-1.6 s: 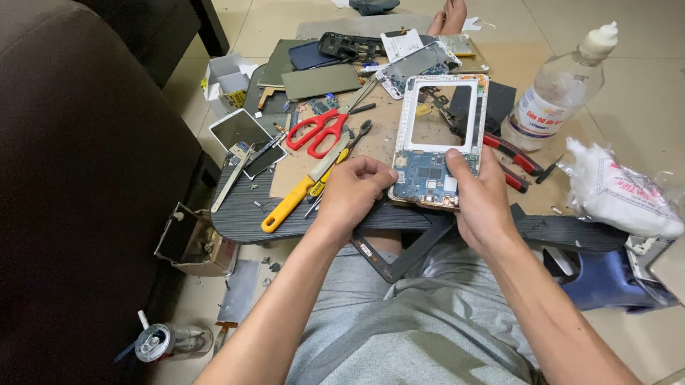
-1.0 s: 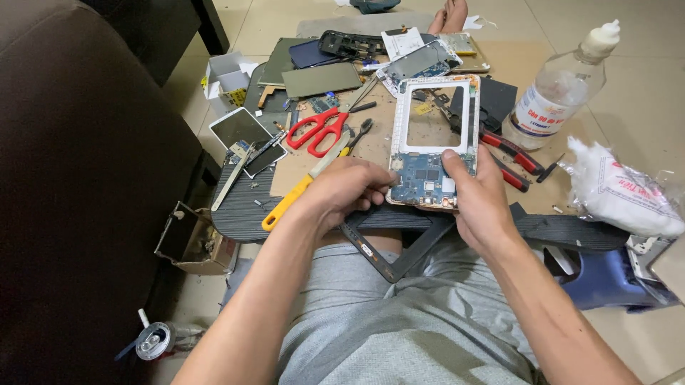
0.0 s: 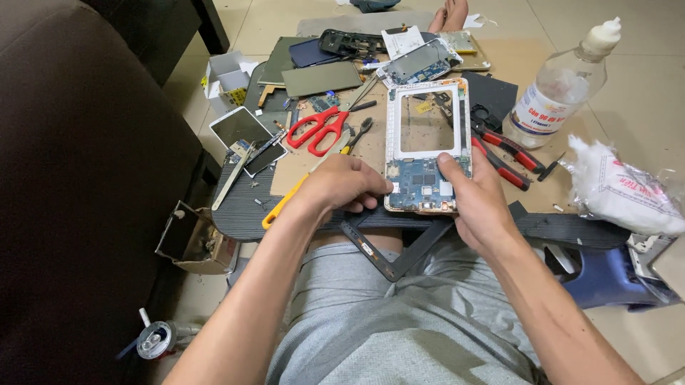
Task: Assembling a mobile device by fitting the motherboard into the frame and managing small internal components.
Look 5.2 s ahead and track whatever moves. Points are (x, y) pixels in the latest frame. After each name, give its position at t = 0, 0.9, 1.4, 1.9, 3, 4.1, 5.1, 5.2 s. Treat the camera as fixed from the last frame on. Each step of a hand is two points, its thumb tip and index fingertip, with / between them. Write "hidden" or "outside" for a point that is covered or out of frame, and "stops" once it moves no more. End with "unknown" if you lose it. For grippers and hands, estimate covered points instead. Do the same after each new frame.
white tablet frame with blue motherboard: (428, 148) (430, 144) (426, 146) (431, 145) (440, 141) (420, 162) stops
small silver metal cover: (394, 187) (395, 182) (395, 187) (398, 184) (400, 178) (398, 183) (406, 177) (403, 171)
left hand: (383, 189)/(382, 187) (390, 182)/(392, 184) (390, 188)/(388, 191) (389, 184)/(396, 186) (384, 178)/(388, 182) (390, 182)/(390, 184) (398, 188)/(399, 183) (394, 178)/(395, 177)
right hand: (442, 155)/(447, 142) (449, 153)/(453, 140) (447, 153)/(451, 139) (448, 152)/(459, 141) (459, 151)/(463, 139) (438, 158)/(439, 152) (408, 172)/(409, 187) (409, 169)/(402, 173)

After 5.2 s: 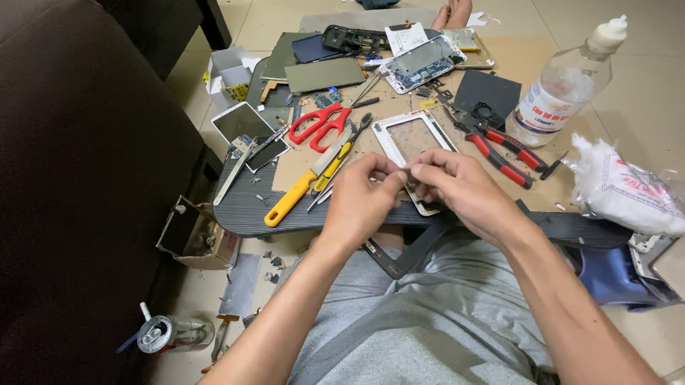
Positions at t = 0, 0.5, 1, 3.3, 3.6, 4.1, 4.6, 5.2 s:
small silver metal cover: (407, 171) (421, 166) (418, 165) (405, 179) stops
left hand: (398, 178)/(399, 177) (346, 179)/(341, 169) (341, 179)/(345, 176) (393, 180)/(402, 188) (395, 180)/(400, 180) (394, 179)/(399, 179) (396, 178)/(401, 180) (393, 178)/(401, 187)
right hand: (412, 169)/(406, 172) (425, 164)/(425, 159) (424, 165)/(422, 154) (413, 173)/(411, 165) stops

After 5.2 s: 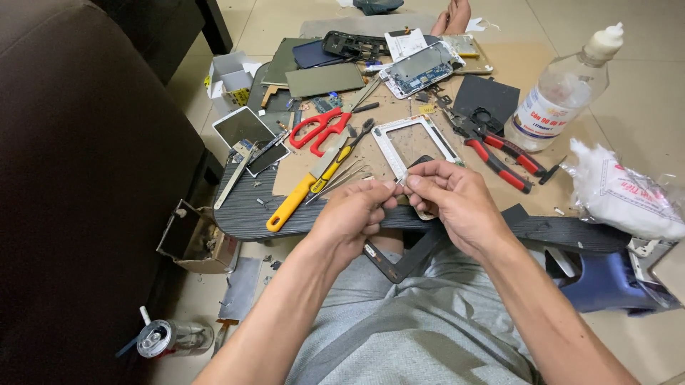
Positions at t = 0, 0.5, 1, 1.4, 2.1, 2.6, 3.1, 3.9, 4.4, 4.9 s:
left hand: (392, 181)/(400, 190) (391, 185)/(398, 188) (391, 189)/(397, 192) (391, 185)/(400, 192) (391, 176)/(394, 179) (398, 181)/(398, 176) (397, 178)/(395, 175) (397, 183)/(400, 186) (392, 178)/(395, 177) (394, 183)/(396, 177)

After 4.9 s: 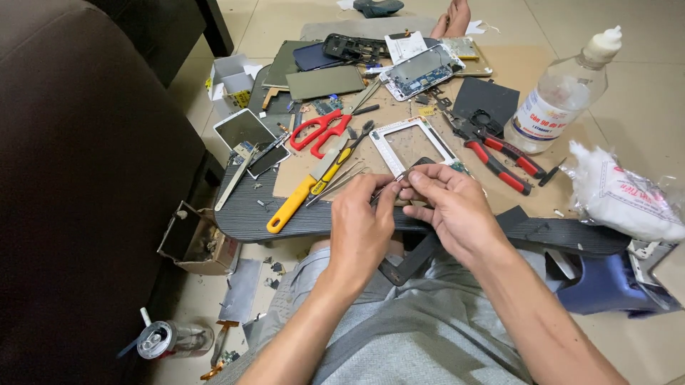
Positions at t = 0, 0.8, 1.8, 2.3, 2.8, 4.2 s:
small silver metal cover: (404, 178) (408, 182) (408, 172) (408, 182) (409, 182) (405, 197)
left hand: (395, 185)/(397, 179) (395, 188)/(398, 188) (393, 186)/(397, 187) (396, 187)/(402, 188) (400, 188)/(405, 186) (399, 207)/(401, 191)
right hand: (413, 173)/(411, 171) (424, 173)/(417, 183) (420, 169)/(414, 175) (419, 175)/(411, 182) (418, 180)/(415, 185) (423, 184)/(426, 197)

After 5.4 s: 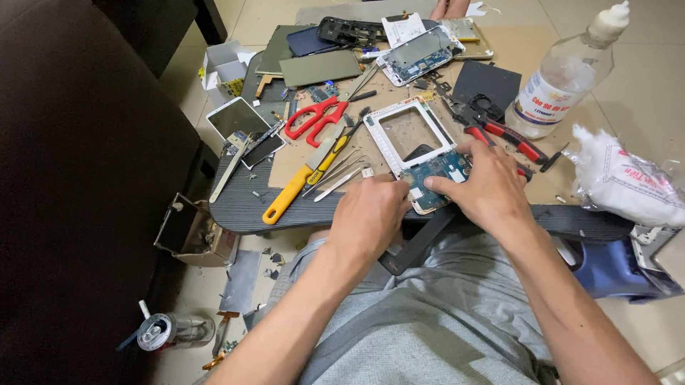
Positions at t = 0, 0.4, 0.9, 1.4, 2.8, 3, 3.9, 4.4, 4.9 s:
right hand: (428, 180)/(461, 150) (429, 178)/(462, 151) (417, 191)/(458, 152) (421, 191)/(459, 154) stops

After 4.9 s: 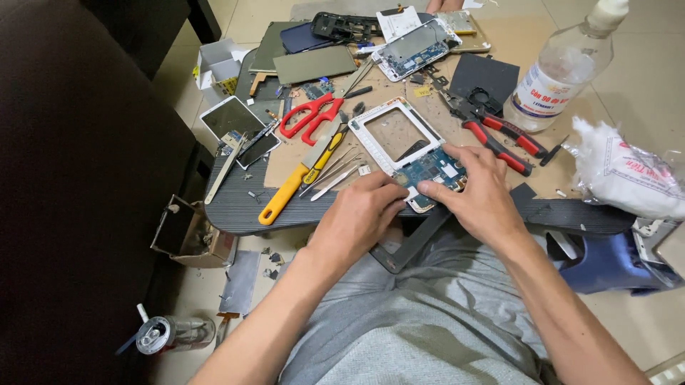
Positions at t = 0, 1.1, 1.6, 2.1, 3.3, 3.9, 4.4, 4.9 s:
left hand: (400, 202)/(403, 199) (398, 199)/(397, 201) (400, 207)/(398, 195) (389, 198)/(392, 209) (395, 195)/(393, 207) (397, 199)/(400, 201) (396, 202)/(398, 195) (394, 199)/(397, 194)

